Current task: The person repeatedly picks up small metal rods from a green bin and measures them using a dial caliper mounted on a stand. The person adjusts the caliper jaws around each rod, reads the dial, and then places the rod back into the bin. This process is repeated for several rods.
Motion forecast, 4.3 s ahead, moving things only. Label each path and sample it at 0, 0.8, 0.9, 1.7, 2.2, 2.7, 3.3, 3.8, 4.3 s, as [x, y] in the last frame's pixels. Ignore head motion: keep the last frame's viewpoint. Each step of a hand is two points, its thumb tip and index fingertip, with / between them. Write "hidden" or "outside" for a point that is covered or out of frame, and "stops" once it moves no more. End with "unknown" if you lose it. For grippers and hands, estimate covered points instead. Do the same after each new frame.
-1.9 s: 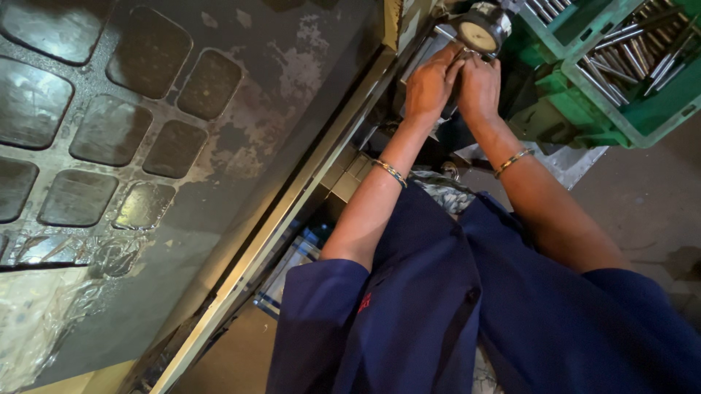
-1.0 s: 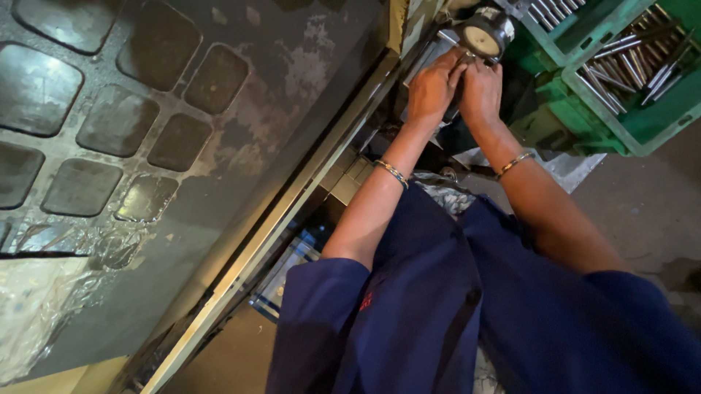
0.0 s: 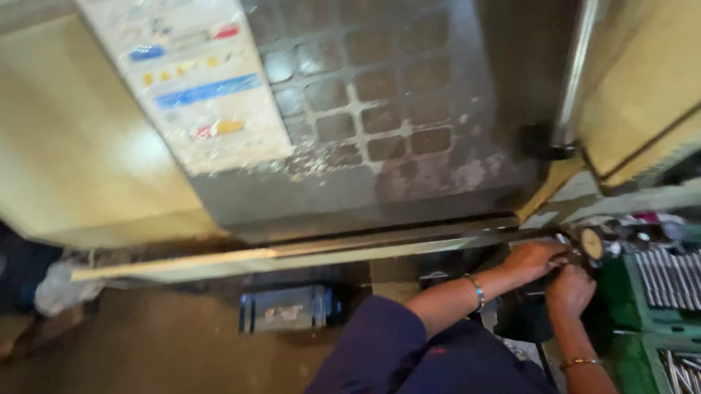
shiny machined metal rod: [572, 256] [575, 266] [583, 269] [595, 264] [610, 266] [611, 259] [613, 258] [612, 253] [614, 251]
left hand: [566, 264]/[571, 249] [576, 277]/[574, 258] [579, 279]/[579, 260] [594, 273]/[591, 258] [593, 259]/[598, 247] [601, 261]/[610, 251] [603, 257]/[611, 248] [601, 252]/[610, 243] [602, 250]/[612, 240]
right hand: [562, 264]/[564, 268] [549, 273]/[560, 272] [552, 276]/[562, 274] [588, 280]/[596, 265] [595, 273]/[604, 265] [594, 272]/[599, 266] [596, 269]/[601, 264] [597, 265]/[603, 259] [596, 262]/[605, 250]

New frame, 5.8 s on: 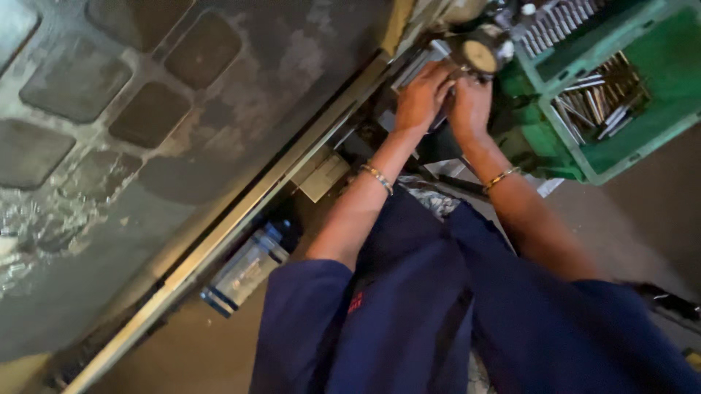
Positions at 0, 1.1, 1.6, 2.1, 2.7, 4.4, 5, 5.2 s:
dull steel rod: hidden hidden hidden [636, 55] hidden [409, 7] [152, 207] [103, 237]
grey sliding machine door with grid window: [121, 142] [121, 142] [121, 142] [121, 142] [121, 142] hidden [92, 285] [62, 302]
left hand: [451, 81]/[454, 64] [509, 57]/[510, 34] [545, 44]/[562, 13] [639, 35]/[666, 19] [618, 54]/[640, 40] unknown
right hand: [451, 87]/[452, 77] [560, 46]/[562, 32] [561, 16]/[562, 12] [639, 61]/[639, 56] [591, 74]/[604, 69] [439, 6]/[416, 20] [141, 196]/[154, 202] [88, 223]/[111, 230]

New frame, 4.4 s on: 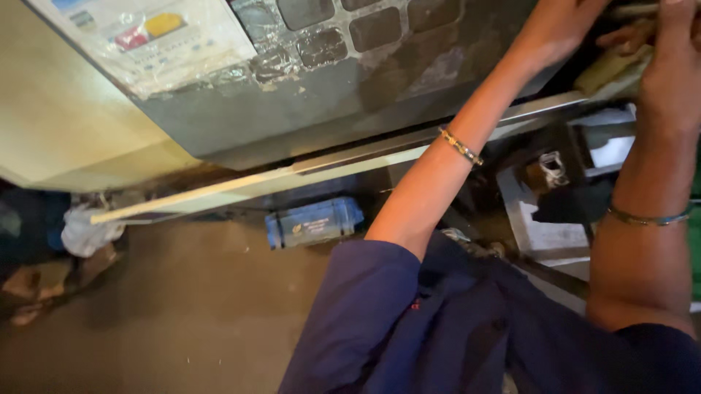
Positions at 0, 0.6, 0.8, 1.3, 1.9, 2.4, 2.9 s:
dull steel rod: [635, 10] [335, 81] [288, 89] [367, 46] outside outside outside
grey sliding machine door with grid window: hidden [250, 129] [220, 136] [186, 61] outside outside outside
right hand: [669, 15]/[632, 27] [337, 65]/[337, 79] [290, 71]/[295, 88] [356, 59]/[354, 60] outside outside outside

